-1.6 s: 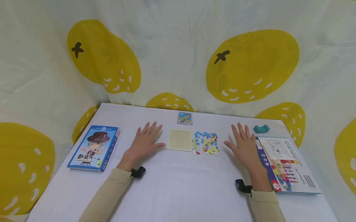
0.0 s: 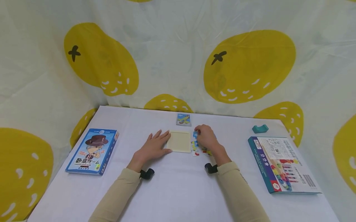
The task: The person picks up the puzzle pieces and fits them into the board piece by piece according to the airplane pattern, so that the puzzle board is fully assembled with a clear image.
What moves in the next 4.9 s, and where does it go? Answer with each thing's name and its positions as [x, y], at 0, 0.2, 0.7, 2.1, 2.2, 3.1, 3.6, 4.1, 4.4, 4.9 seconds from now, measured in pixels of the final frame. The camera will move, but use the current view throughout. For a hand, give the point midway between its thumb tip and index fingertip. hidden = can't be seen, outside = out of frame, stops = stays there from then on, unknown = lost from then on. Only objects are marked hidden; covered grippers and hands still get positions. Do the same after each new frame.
blue sky corner puzzle piece: [196, 134] [196, 135] [193, 135] [173, 135] stops
right hand: [201, 134] [202, 135] [199, 135] [180, 134] [181, 134] [180, 134] [183, 135] [196, 131] [205, 132] [208, 136]

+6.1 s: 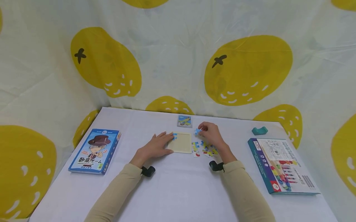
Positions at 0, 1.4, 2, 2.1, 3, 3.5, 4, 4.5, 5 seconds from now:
blue sky edge puzzle piece: [197, 132] [179, 135] [179, 137] stops
right hand: [202, 131] [185, 135] [186, 137] [187, 137] [193, 131] [212, 131] [217, 139] stops

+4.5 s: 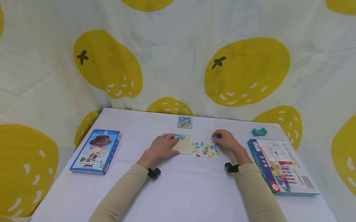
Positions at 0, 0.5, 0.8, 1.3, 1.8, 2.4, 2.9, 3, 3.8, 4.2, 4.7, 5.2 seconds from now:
blue and red corner puzzle piece: [214, 139] [214, 137] [209, 136] [197, 136] [188, 137] stops
left hand: [183, 146] [183, 146] [183, 146] [183, 146] [183, 146] [183, 146] [183, 146] [183, 145] [175, 145] [175, 145] unknown
right hand: [217, 140] [218, 137] [213, 136] [203, 135] [191, 136] [190, 136] [193, 136] [194, 136] [197, 141] [197, 139] [203, 145] [201, 146]

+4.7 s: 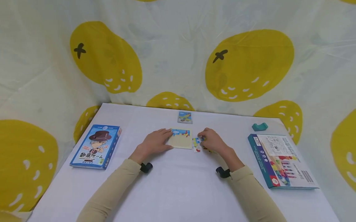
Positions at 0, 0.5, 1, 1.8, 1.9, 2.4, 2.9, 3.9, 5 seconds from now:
blue and green puzzle piece: [197, 141] [197, 141] [197, 142] [190, 139] [189, 139] [190, 136] [180, 136] [175, 135] [175, 136]
right hand: [203, 140] [202, 141] [202, 142] [196, 138] [195, 138] [195, 133] [185, 134] [181, 135] [182, 136]

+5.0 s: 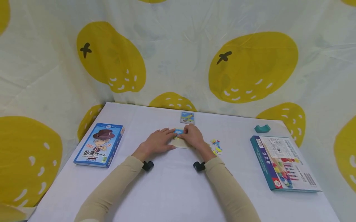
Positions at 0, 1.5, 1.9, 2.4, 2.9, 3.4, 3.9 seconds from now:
yellow airplane body puzzle piece: hidden [207, 144] [205, 142] [202, 138] [193, 136] [185, 137] [182, 138]
right hand: [185, 137] [210, 147] [208, 144] [206, 139] [196, 137] [190, 135] [187, 136]

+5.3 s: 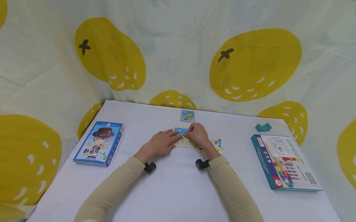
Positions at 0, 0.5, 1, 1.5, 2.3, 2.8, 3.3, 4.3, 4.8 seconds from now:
yellow and blue puzzle piece: [217, 142] [217, 142] [217, 142] [217, 142] [218, 142] [211, 136] [195, 136] [188, 136] [188, 136]
right hand: [190, 135] [197, 134] [214, 136] [222, 142] [225, 142] [219, 136] [203, 135] [195, 135] [194, 135]

